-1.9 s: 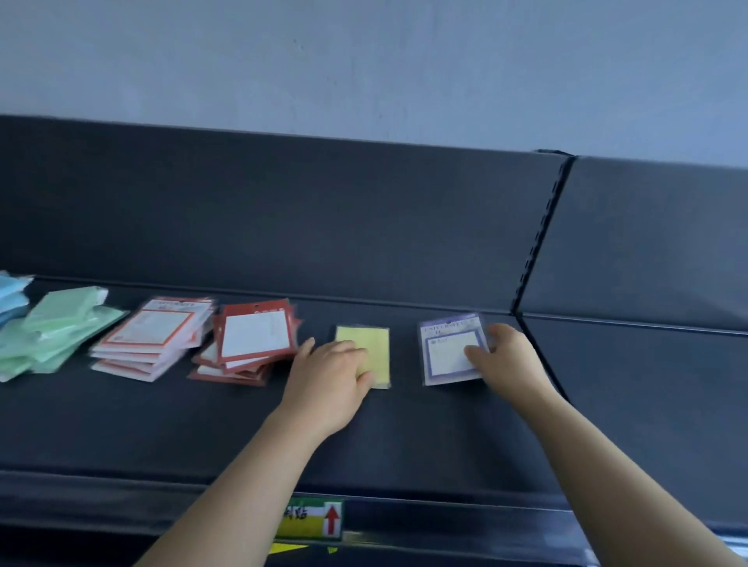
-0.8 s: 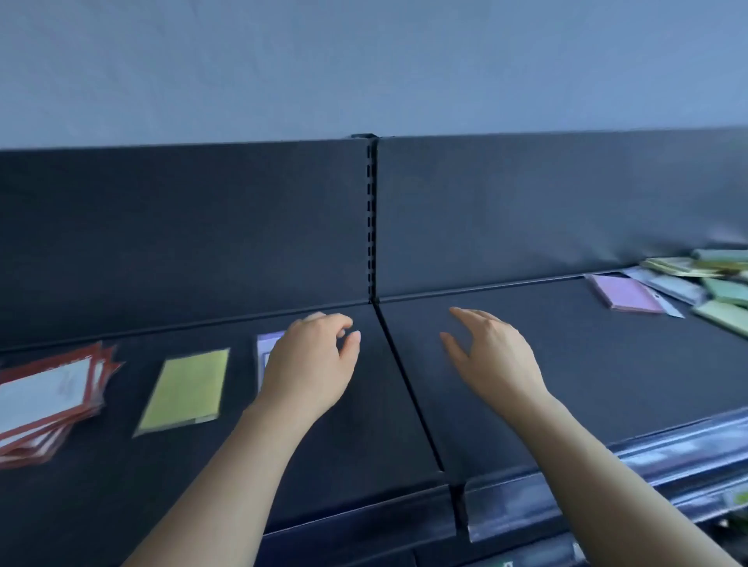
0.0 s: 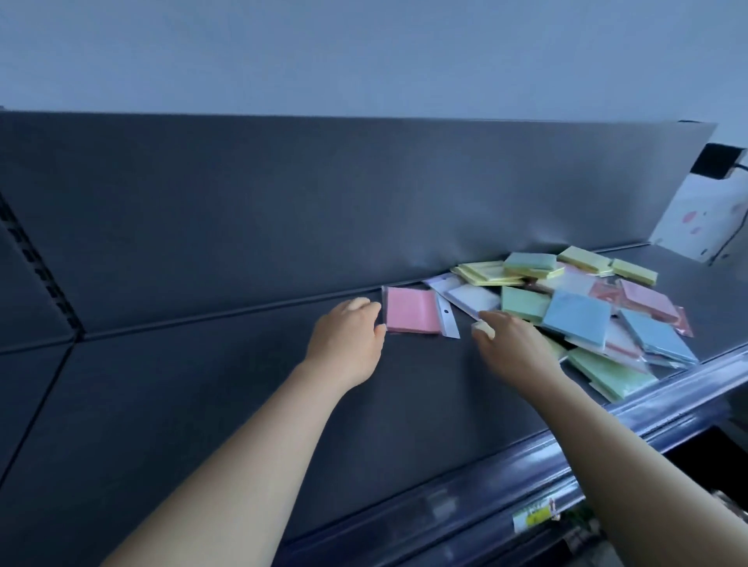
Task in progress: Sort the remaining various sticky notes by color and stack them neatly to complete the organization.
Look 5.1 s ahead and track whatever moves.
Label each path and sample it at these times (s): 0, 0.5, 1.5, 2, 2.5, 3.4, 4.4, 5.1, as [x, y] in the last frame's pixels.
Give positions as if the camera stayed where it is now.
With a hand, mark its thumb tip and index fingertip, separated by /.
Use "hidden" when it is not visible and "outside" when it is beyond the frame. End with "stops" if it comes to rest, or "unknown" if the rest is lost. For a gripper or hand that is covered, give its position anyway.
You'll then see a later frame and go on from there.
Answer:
pink sticky note pack: [415, 311] [396, 332] [239, 366] outside hidden hidden hidden hidden
yellow sticky note pack: [549, 346] [467, 342] [351, 318] [15, 422] outside outside stops
left hand: [378, 318]/[371, 313] [387, 328]/[367, 354] [207, 374]/[203, 369] outside unknown
right hand: [482, 327]/[486, 330] [478, 345]/[463, 342] [370, 325]/[366, 304] [14, 424]/[25, 391] outside unknown

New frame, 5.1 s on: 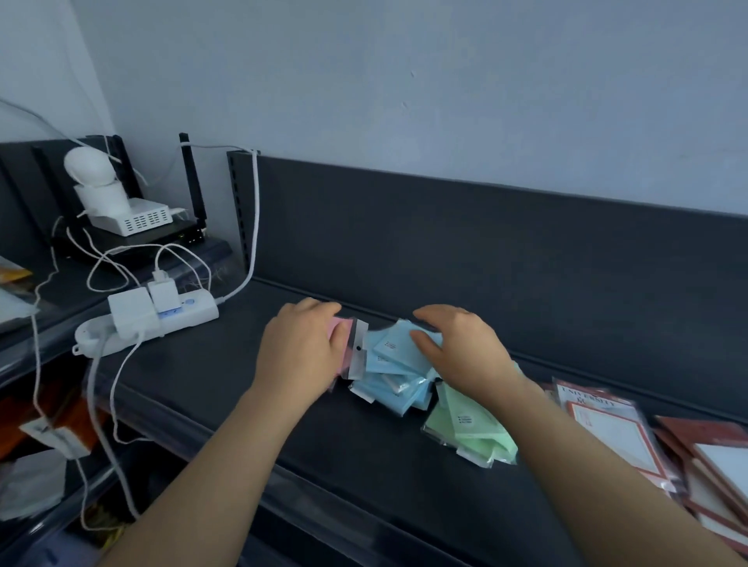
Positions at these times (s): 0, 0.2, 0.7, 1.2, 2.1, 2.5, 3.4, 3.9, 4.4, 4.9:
left hand: [339, 318]/[337, 300] [398, 336]/[394, 318] [707, 459]/[695, 438] outside outside unknown
right hand: [415, 324]/[414, 305] [476, 345]/[475, 327] outside outside unknown

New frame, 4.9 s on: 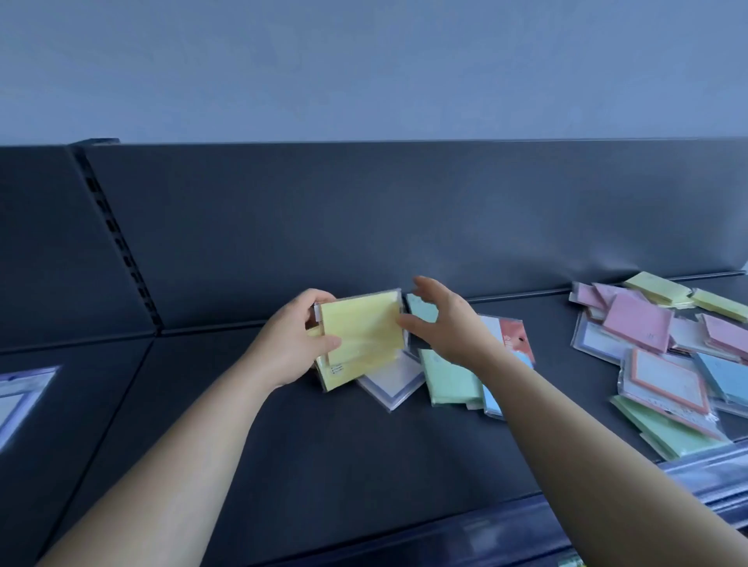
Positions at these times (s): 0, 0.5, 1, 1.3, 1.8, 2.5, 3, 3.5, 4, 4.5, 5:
yellow sticky note pack: [361, 327] [263, 346] [48, 387] outside outside outside stops
yellow sticky note pack: [351, 368] [200, 384] outside outside outside outside stops
purple-bordered sticky note pack: [393, 380] [393, 380] [393, 380] [393, 380] [393, 380] [393, 380] [393, 380] [389, 358] [370, 354] [333, 339] [195, 339]
green sticky note pack: [421, 309] [421, 309] [421, 309] [421, 309] [421, 309] [421, 309] [421, 309] [421, 309] [421, 309] [424, 306] [305, 314]
left hand: [338, 341]/[339, 307] [159, 386]/[169, 352] outside outside outside outside [183, 373]/[194, 357] [403, 381]/[344, 341] [392, 379]/[339, 334] [343, 365]/[268, 307] [155, 379]/[151, 365]
right hand: [398, 314]/[415, 274] [289, 336]/[294, 327] [79, 370]/[87, 363] outside outside outside/[17, 367] [306, 361]/[319, 354] [496, 371]/[501, 387] [484, 352]/[484, 341] [433, 322]/[447, 293] [322, 321]/[315, 305]

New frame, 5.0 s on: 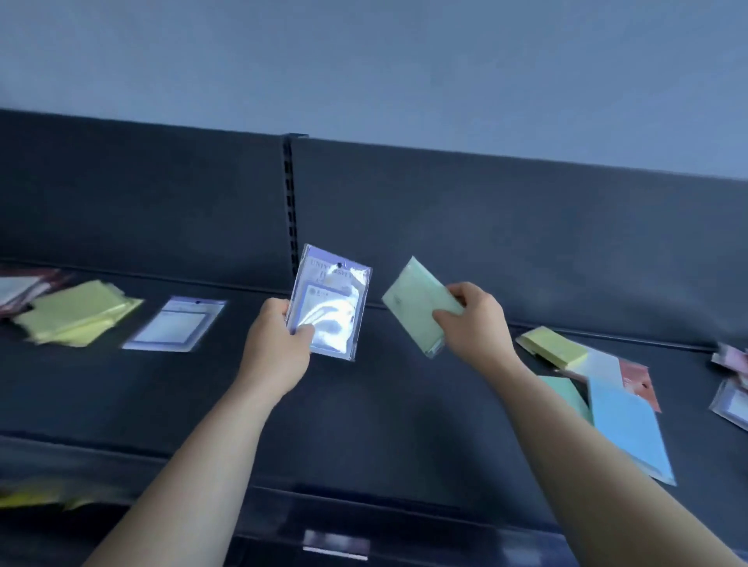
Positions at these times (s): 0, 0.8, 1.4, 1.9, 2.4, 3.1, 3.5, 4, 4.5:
purple-bordered sticky note pack: [330, 304] outside [101, 291] [197, 325] stops
green sticky note pack: [422, 305] [121, 284] [202, 270] [242, 276] [97, 270] outside outside outside outside
left hand: [305, 324]/[304, 313] outside [35, 297]/[48, 286] [146, 323]/[133, 321] outside/[2, 263] outside outside outside outside
right hand: [443, 312]/[439, 296] [106, 293]/[110, 278] [185, 277]/[193, 266] [232, 280]/[241, 268] [94, 273]/[89, 260] outside outside outside outside/[10, 289]

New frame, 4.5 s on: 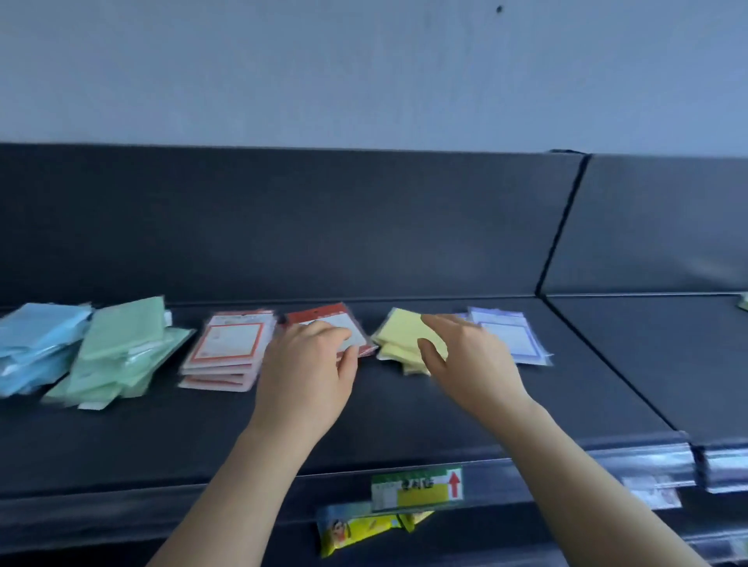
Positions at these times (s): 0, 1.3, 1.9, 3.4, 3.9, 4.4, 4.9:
green sticky note pack: hidden outside outside [438, 396] [293, 395] [90, 383] outside
blue sticky note pack: hidden outside outside [514, 337] [383, 333] [232, 310] [36, 311]
left hand: [349, 348]/[346, 345] outside outside [411, 400]/[409, 396] [259, 399]/[251, 396] [42, 389]/[42, 383] outside
right hand: [425, 335]/[423, 326] outside outside [528, 334]/[509, 309] [400, 322]/[394, 303] [264, 299]/[259, 282] [76, 301]/[83, 284]

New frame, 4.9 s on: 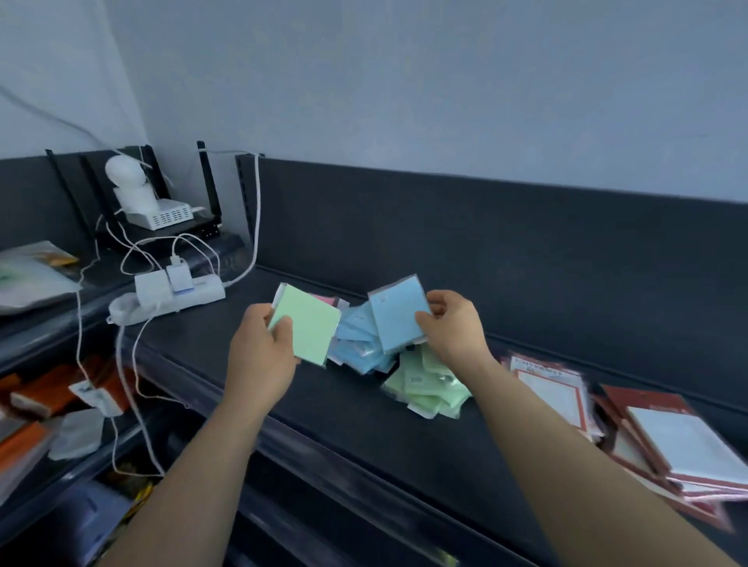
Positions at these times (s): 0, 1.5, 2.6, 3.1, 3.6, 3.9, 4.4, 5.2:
green sticky note pack: [304, 324] [460, 345] hidden hidden hidden hidden hidden hidden
blue sticky note pack: [400, 313] [368, 314] hidden hidden hidden hidden hidden hidden
left hand: [281, 315]/[284, 314] [437, 330]/[427, 325] outside outside outside unknown
right hand: [422, 311]/[425, 297] [493, 342]/[495, 340] outside outside unknown

